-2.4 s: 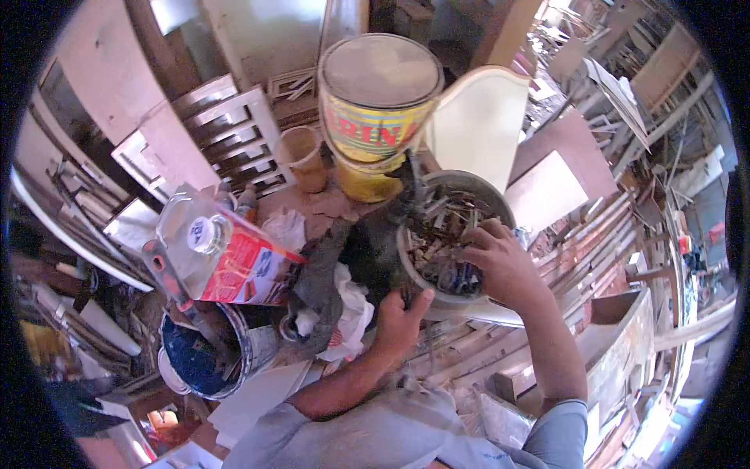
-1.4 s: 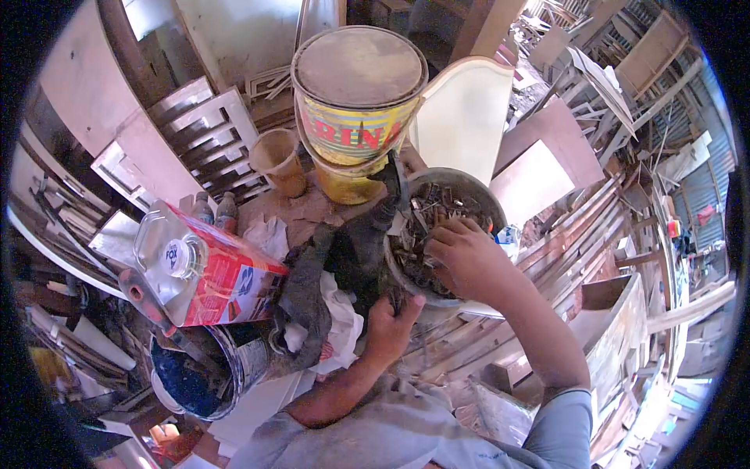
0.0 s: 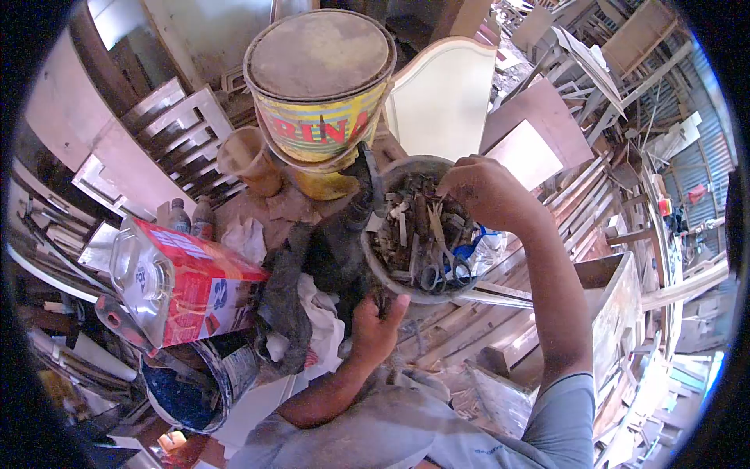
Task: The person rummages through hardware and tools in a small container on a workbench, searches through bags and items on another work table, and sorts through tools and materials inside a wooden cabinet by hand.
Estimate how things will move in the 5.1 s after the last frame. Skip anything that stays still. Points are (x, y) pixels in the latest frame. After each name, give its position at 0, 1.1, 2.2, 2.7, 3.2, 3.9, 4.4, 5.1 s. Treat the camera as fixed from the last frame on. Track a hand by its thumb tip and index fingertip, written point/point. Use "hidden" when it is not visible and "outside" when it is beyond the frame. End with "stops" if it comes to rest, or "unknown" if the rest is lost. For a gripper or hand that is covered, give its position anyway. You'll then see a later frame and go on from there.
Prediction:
small dark metal bits: (382, 301) (381, 302) (382, 301) (381, 300) (382, 300) (389, 301) (384, 411) (412, 462)
blue and white plastic packet: (478, 250) (478, 250) (478, 254) (472, 266) stops
left hand: (405, 299)/(399, 298) (405, 299)/(400, 294) (405, 298)/(399, 295) (405, 296)/(402, 292) (406, 297)/(400, 287) (409, 302)/(401, 293) (405, 411)/(400, 386) (414, 464)/(421, 455)
right hand: (461, 195)/(443, 197) (444, 199)/(447, 191) (455, 187)/(454, 178) (419, 208)/(412, 198) (414, 183)/(424, 175) (428, 220)/(443, 215) (381, 416)/(378, 407) (413, 466)/(409, 461)

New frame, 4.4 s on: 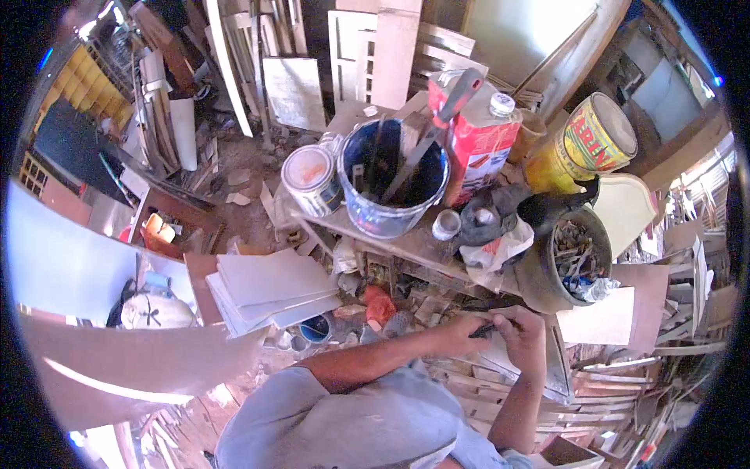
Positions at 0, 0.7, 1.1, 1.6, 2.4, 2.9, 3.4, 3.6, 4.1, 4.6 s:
small dark metal bits: (483, 329) (417, 412) (385, 418) (310, 408) (371, 388) (391, 344) (394, 313) (397, 317) stops
left hand: (491, 345)/(496, 328) (415, 416)/(420, 417) (384, 425)/(389, 427) (317, 411)/(323, 418) (370, 392)/(373, 395) (392, 344)/(393, 348) (396, 316)/(398, 315) (395, 320)/(397, 321) (398, 320)/(400, 322) (401, 318)/(403, 322)
right hand: (496, 321)/(497, 314) (419, 414)/(421, 408) (386, 419)/(389, 412) (309, 412)/(310, 404) (376, 388)/(375, 383) (396, 344)/(394, 339) (398, 316)/(398, 312) (402, 326)/(404, 322) (382, 352)/(386, 350) (383, 343)/(388, 341)

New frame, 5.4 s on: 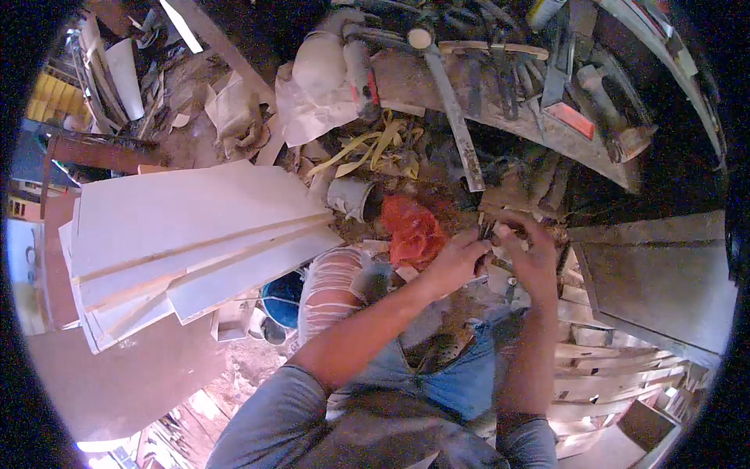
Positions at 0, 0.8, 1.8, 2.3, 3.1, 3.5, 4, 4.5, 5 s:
small dark metal bits: (485, 231) (481, 244) (492, 246) (521, 250) hidden hidden hidden hidden hidden
whitish rectangular block: (674, 39) (674, 39) (674, 39) (674, 39) hidden hidden outside stops
left hand: (491, 243)/(492, 251) (483, 248)/(481, 242) (492, 254)/(493, 247) (526, 254)/(525, 255) unknown
right hand: (502, 230)/(504, 219) (494, 231)/(483, 217) (507, 234)/(492, 231) (716, 134)/(716, 132) unknown

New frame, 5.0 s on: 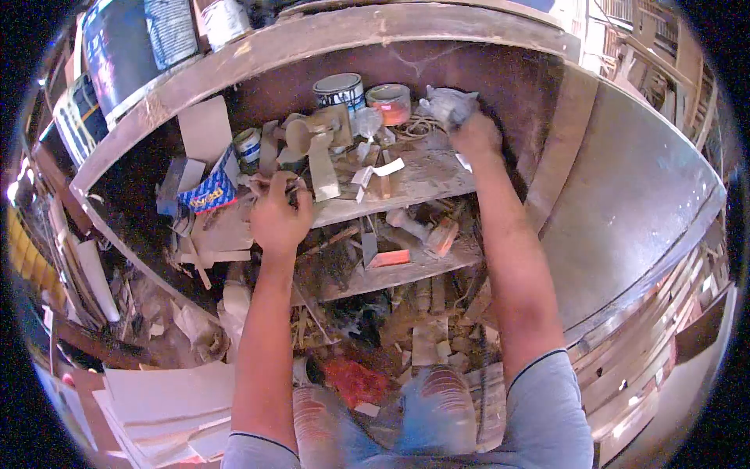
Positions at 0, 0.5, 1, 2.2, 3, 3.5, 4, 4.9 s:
small dark metal bits: (293, 186) (293, 188) (292, 189) (283, 185) (270, 186) hidden hidden hidden
curled roll of brown sandpaper: (312, 131) (312, 131) (312, 131) (327, 138) (426, 120) stops
small grey plastic bag: (449, 107) (419, 109) (459, 108) (446, 118) (446, 118) (446, 118) hidden hidden
orange-handled pliers: (262, 187) (262, 187) (262, 187) (262, 187) (262, 187) (262, 187) (278, 179) (364, 123)
flat brown strip: (268, 147) (268, 147) (268, 147) (268, 147) (268, 147) (268, 147) (268, 147) (333, 141)
left hand: (299, 185)/(292, 178) (301, 185)/(293, 179) (298, 189)/(287, 183) (284, 187)/(273, 181) (274, 184)/(265, 182) (315, 206)/(300, 198) (315, 206)/(303, 206) (311, 201)/(302, 197)
right hand: (452, 126)/(467, 116) (383, 134)/(381, 117) (461, 99)/(482, 94) (323, 183)/(328, 155) (425, 149)/(434, 135) (255, 179)/(270, 160) (270, 180)/(273, 147) (353, 136)/(370, 127)

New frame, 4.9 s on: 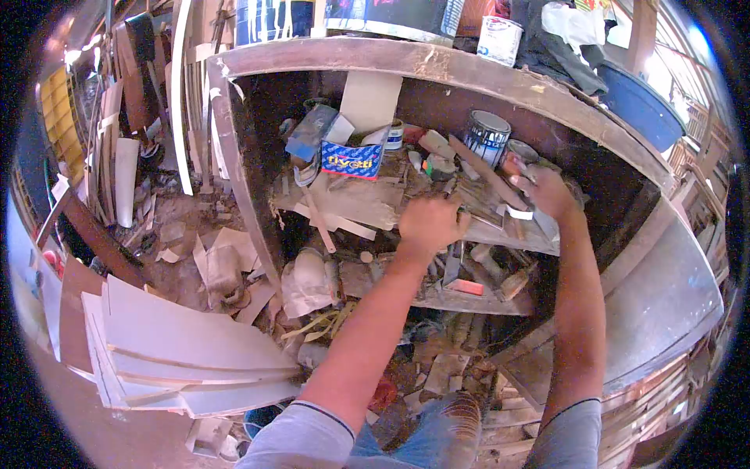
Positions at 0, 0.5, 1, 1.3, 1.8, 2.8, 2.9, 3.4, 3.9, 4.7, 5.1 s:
orange-handled pliers: (521, 172) (520, 187) (518, 201) stops
flat brown strip: (486, 172) (477, 170) (468, 168) hidden hidden hidden hidden hidden hidden hidden hidden
blue Rivetti cardboard box: (352, 159) (352, 159) (358, 157) (418, 131) (434, 144) (405, 155) stops
dusty blue-grey carton: (312, 132) (312, 132) (312, 132) (312, 132) (312, 132) (312, 132) (304, 156) (345, 106) (344, 107) hidden hidden
left hand: (465, 215)/(452, 207) (465, 214)/(451, 203) (461, 217)/(451, 197) (465, 216)/(448, 211) (464, 218)/(448, 209) (460, 230)/(451, 225) (459, 223)/(451, 219) (465, 218)/(456, 214) (462, 208)/(454, 204) (466, 223)/(459, 214) (468, 218)/(460, 208)
right hand: (513, 179)/(520, 176) (470, 156)/(475, 151) (369, 165)/(379, 144) (434, 143)/(446, 126) (447, 148)/(458, 133) (331, 166)/(313, 147) (340, 168)/(325, 149) (365, 107)/(381, 102) (354, 109)/(372, 105) (307, 154)/(298, 131) (308, 150)/(311, 140)

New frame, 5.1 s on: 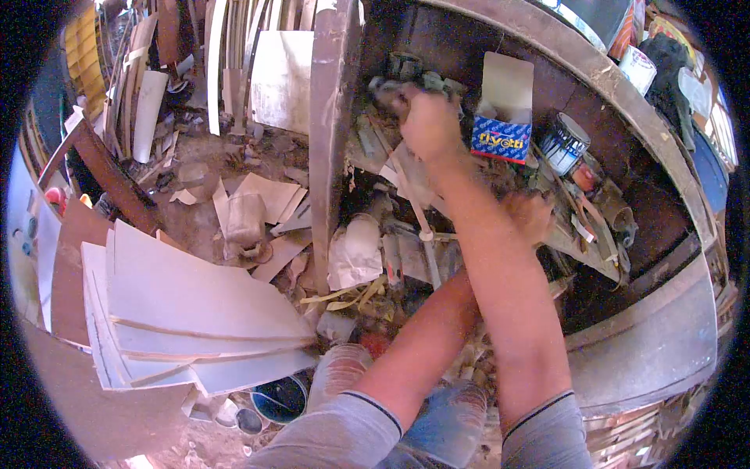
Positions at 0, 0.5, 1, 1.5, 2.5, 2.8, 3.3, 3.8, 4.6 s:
reddish-brown sandpaper scrap: (389, 94) (474, 63) (492, 84) (581, 264) hidden hidden hidden hidden hidden
spray gun with white cup: (362, 233) (362, 233) (362, 233) (362, 233) (362, 233) (367, 236) (360, 233) (378, 231) (379, 201)
left hand: (549, 222)/(540, 209) (542, 210)/(533, 197) (545, 207)/(536, 192) (546, 217)/(535, 201) (372, 270)/(359, 265) (378, 265)/(350, 241) (376, 248)/(343, 237) (388, 252)/(362, 237) (362, 266)/(345, 240)
right hand: (403, 108)/(405, 97) (484, 74)/(486, 73) (493, 98)/(499, 81) (571, 254)/(569, 249) (439, 297)/(438, 293) (436, 294)/(433, 293) (435, 297)/(429, 299) stops

